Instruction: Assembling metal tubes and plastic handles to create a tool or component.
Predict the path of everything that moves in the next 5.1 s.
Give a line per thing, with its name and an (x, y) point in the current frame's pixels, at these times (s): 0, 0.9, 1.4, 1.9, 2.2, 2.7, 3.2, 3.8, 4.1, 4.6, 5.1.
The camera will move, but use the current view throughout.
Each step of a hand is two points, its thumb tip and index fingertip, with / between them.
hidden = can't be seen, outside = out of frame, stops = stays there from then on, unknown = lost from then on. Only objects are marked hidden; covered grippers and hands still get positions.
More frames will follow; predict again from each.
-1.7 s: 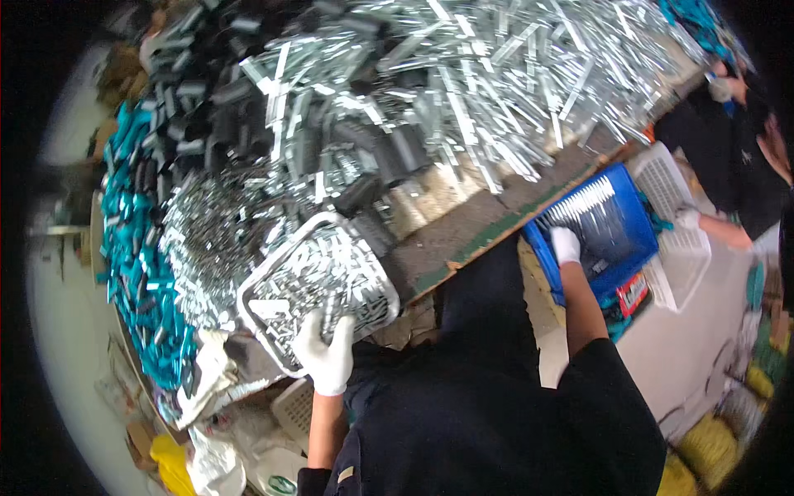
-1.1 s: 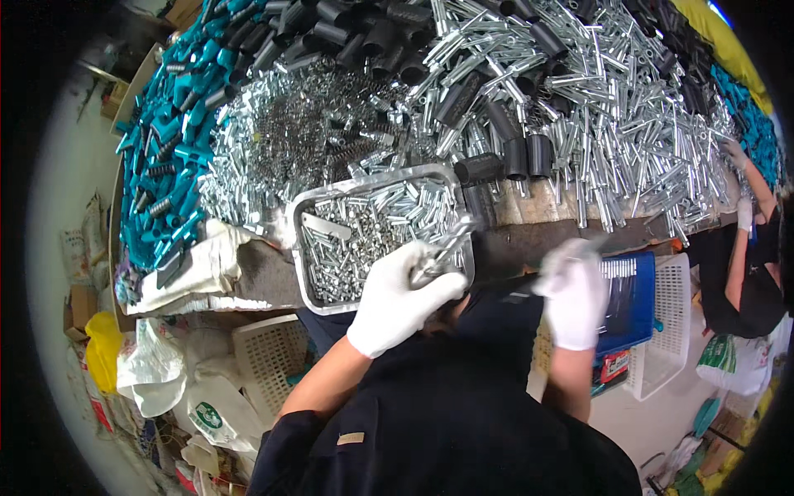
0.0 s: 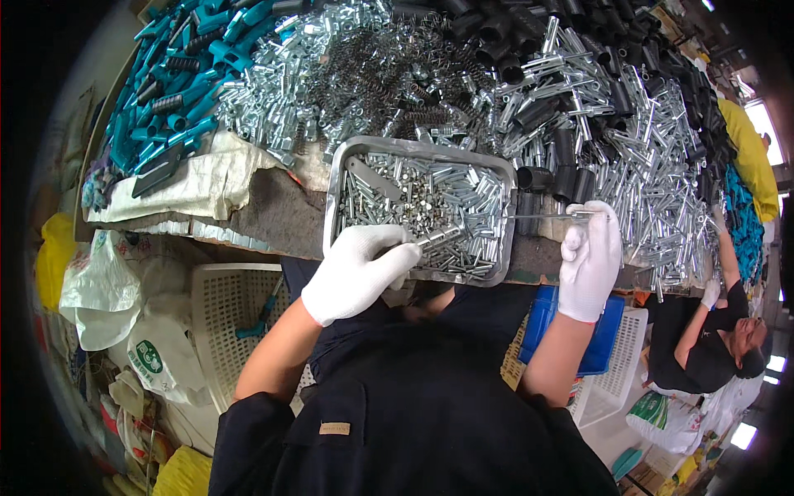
steel barrel tube assembly: (428, 241) (440, 243) (425, 233) (425, 224) (425, 224) (424, 222) (443, 244) (485, 259) (456, 252) (439, 225) (462, 257)
flat metal strip: (546, 217) (461, 238) (447, 224) hidden hidden hidden (448, 242) hidden hidden hidden hidden
teal slotted plastic tube: hidden hidden hidden (161, 154) (178, 139) (198, 102) (512, 233) (467, 262) (443, 252) (424, 228) (447, 262)
small steel bolt: hidden hidden hidden hidden hidden hidden hidden hidden hidden (494, 199) (446, 215)
left hand: (416, 248)/(405, 272) (430, 256)/(417, 239) (424, 244)/(413, 238) (429, 231)/(420, 226) (446, 235)/(445, 215) (431, 225)/(419, 228) (429, 255)/(420, 250) (429, 260)/(429, 248) (434, 267)/(439, 251) (408, 246)/(403, 224) (444, 281)/(449, 252)
right hand: (601, 210)/(590, 202) (501, 218)/(472, 210) (487, 203)/(459, 197) (293, 143)/(272, 105) (213, 134)/(200, 123) (284, 79)/(289, 55) (553, 221)/(544, 215) (503, 243)/(487, 246) (483, 236)/(474, 234) (506, 201)/(508, 196) (462, 206)/(456, 213)

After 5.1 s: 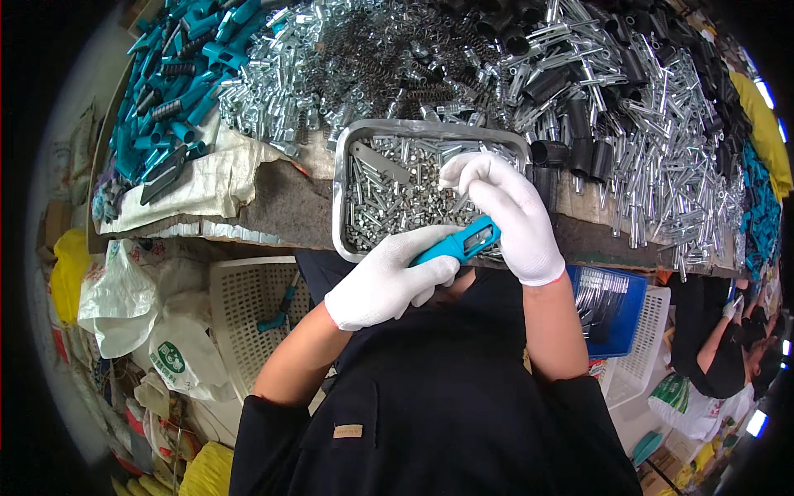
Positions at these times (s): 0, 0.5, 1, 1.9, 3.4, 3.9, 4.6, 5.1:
steel barrel tube assembly: (476, 238) (463, 205) (473, 230) (487, 267) (480, 269) (484, 262) (494, 286) (489, 272)
teal slotted plastic tube: (459, 244) (448, 206) (467, 203) (524, 192) (487, 194) (483, 190) (493, 199) (518, 182)
small steel bolt: (457, 195) (471, 206) (477, 205) hidden hidden hidden hidden hidden
left hand: (458, 264)/(464, 234) (444, 231)/(448, 204) (433, 236)/(429, 194) (448, 200)/(439, 195) (446, 203)/(442, 193) (439, 183)/(433, 177) (465, 195)/(461, 192) (497, 235)/(482, 257)
right hand: (473, 183)/(467, 192) (487, 202)/(492, 194) (474, 207)/(503, 198) (518, 186)/(485, 182) (483, 194)/(465, 170) (489, 181)/(452, 169) (502, 192)/(455, 200) (510, 193)/(483, 176)

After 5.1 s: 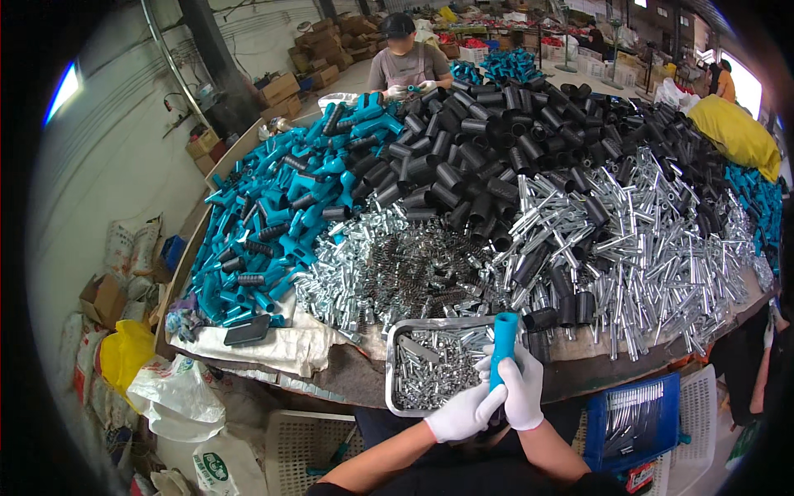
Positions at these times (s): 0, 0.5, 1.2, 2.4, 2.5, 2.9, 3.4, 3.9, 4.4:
steel barrel tube assembly: (502, 414) (500, 406) (498, 407) (509, 428) (510, 429) (511, 420) stops
teal slotted plastic tube: (502, 351) (503, 350) (494, 353) (499, 384) (501, 385) (497, 373) (499, 372) (495, 372) (489, 375)
black plastic grip sleeve: (336, 213) (336, 213) (407, 273) (487, 354) (489, 355) (490, 356) (485, 358) (480, 359) (470, 363)
dark coil spring: hidden hidden hidden hidden hidden hidden (388, 252) (356, 245) (369, 258)
left hand: (504, 388)/(500, 406) (385, 236)/(381, 225) (396, 283)/(407, 272) (487, 344)/(482, 337) (493, 344)/(485, 340) (403, 284)/(401, 277) (388, 276)/(386, 269) (356, 251)/(353, 251) (387, 269)/(389, 265)
right hand: (504, 358)/(489, 350) (512, 348)/(492, 353) (503, 352)/(482, 359) (504, 361)/(476, 374) (504, 363)/(479, 368) (501, 358)/(484, 361) (501, 356)/(482, 358) (497, 358)/(479, 359) (487, 363)/(475, 364)

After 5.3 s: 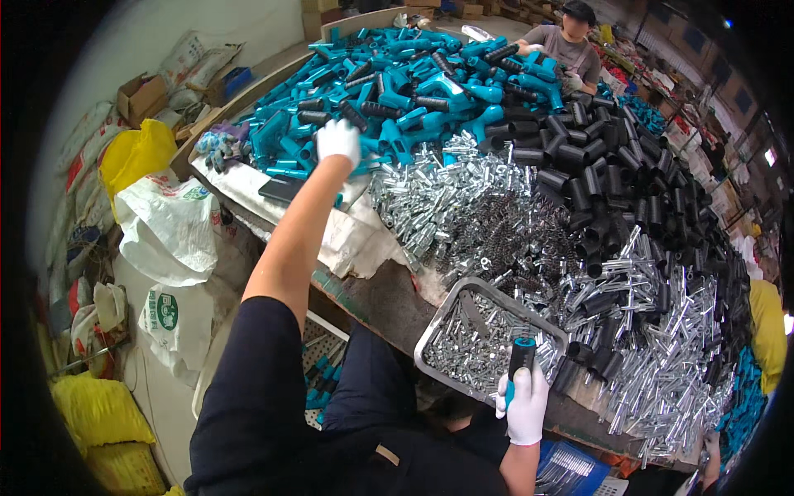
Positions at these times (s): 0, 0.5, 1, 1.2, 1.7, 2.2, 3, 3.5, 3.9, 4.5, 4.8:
steel barrel tube assembly: hidden hidden hidden hidden (504, 448) (515, 446) (533, 441) (527, 421) (523, 405) (515, 379) (509, 375)
teal slotted plastic tube: (517, 376) (516, 371) (514, 379) (519, 382) (503, 399) (528, 425) (539, 390) (542, 399) (527, 399) (560, 412) (546, 412)
black plastic grip sleeve: (522, 357) (516, 355) (513, 359) (516, 366) (506, 376) (528, 410) (547, 367) (549, 375) (533, 387) (579, 424) (562, 429)
teal and black pistol handle: (352, 124) (506, 260) (513, 308) (521, 315) (533, 309) (548, 342) (560, 301) (560, 321) (583, 313) (613, 443) (597, 456)
left hand: (353, 146)/(354, 139) (502, 267)/(486, 240) (529, 312)/(491, 290) (536, 325)/(513, 292) (546, 325)/(541, 308) (571, 264)/(587, 280) (568, 263)/(569, 280) (581, 295)/(578, 289) (599, 327)/(605, 292) (446, 217)/(434, 212) (437, 221)/(417, 211)
right hand: (520, 366)/(511, 364) (511, 368)/(513, 351) (501, 373)/(517, 354) (506, 377)/(522, 360) (524, 381)/(476, 383) (539, 409)/(490, 390) (530, 384)/(509, 385) (550, 386)/(523, 375) (502, 408)/(497, 395) (532, 395)/(522, 368) (513, 395)/(510, 366)

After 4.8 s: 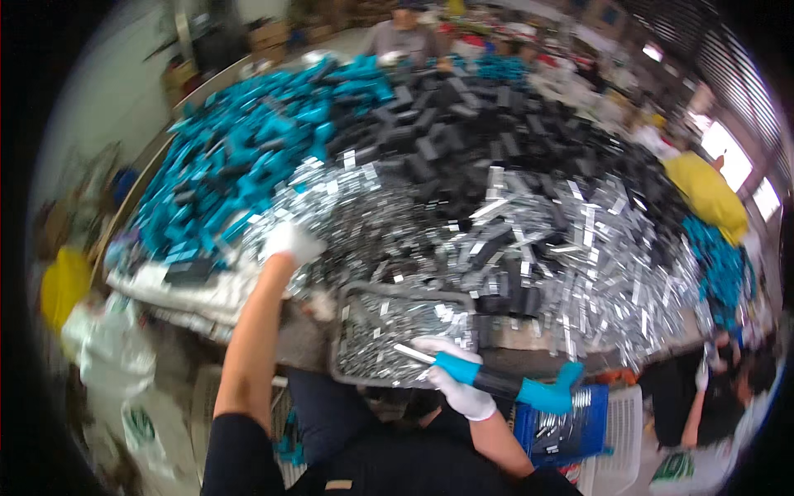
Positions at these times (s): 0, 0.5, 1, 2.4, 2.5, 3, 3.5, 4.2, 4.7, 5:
steel barrel tube assembly: (416, 355) (422, 331) stops
teal slotted plastic tube: (471, 373) (474, 345) stops
black plastic grip sleeve: (498, 382) (498, 352) (493, 341) stops
teal and black pistol handle: (552, 392) (542, 360) (536, 344) stops
left hand: (311, 247)/(292, 246) (386, 316)/(391, 311) stops
right hand: (427, 370)/(416, 346) (434, 338)/(421, 324) (432, 335)/(422, 322) unknown

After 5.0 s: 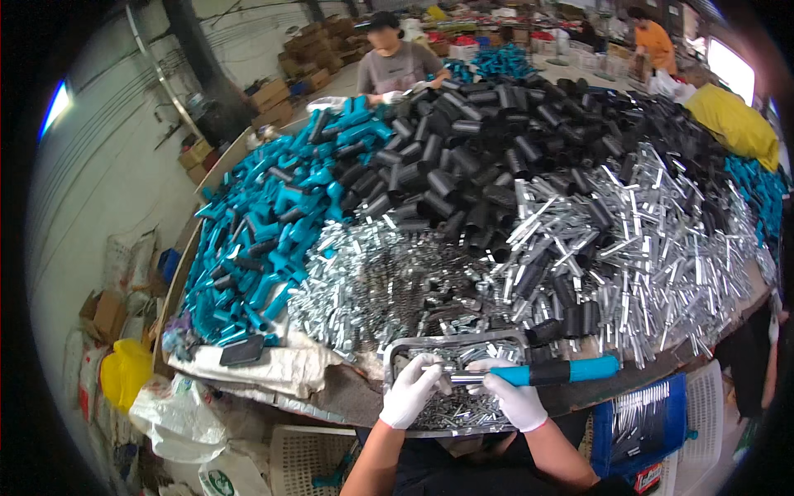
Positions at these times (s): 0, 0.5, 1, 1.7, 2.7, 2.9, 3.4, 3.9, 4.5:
black plastic grip sleeve: (550, 372) (546, 374) (542, 375) (554, 380) (562, 385) (557, 376) stops
short steel nozzle: (439, 370) (434, 371) (432, 371) (437, 378) (438, 388) stops
left hand: (434, 367)/(440, 363) (433, 369)/(439, 366) (432, 369)/(437, 365) (435, 377)/(441, 371) (444, 387)/(446, 391) (447, 387)/(450, 380) (439, 378)/(453, 375) (440, 382)/(451, 374) (445, 391)/(449, 379)
right hand: (483, 378)/(471, 368) (480, 379)/(469, 368) (480, 381)/(466, 371) (474, 393)/(472, 379) (478, 396)/(476, 382) (478, 390)/(475, 375) stops

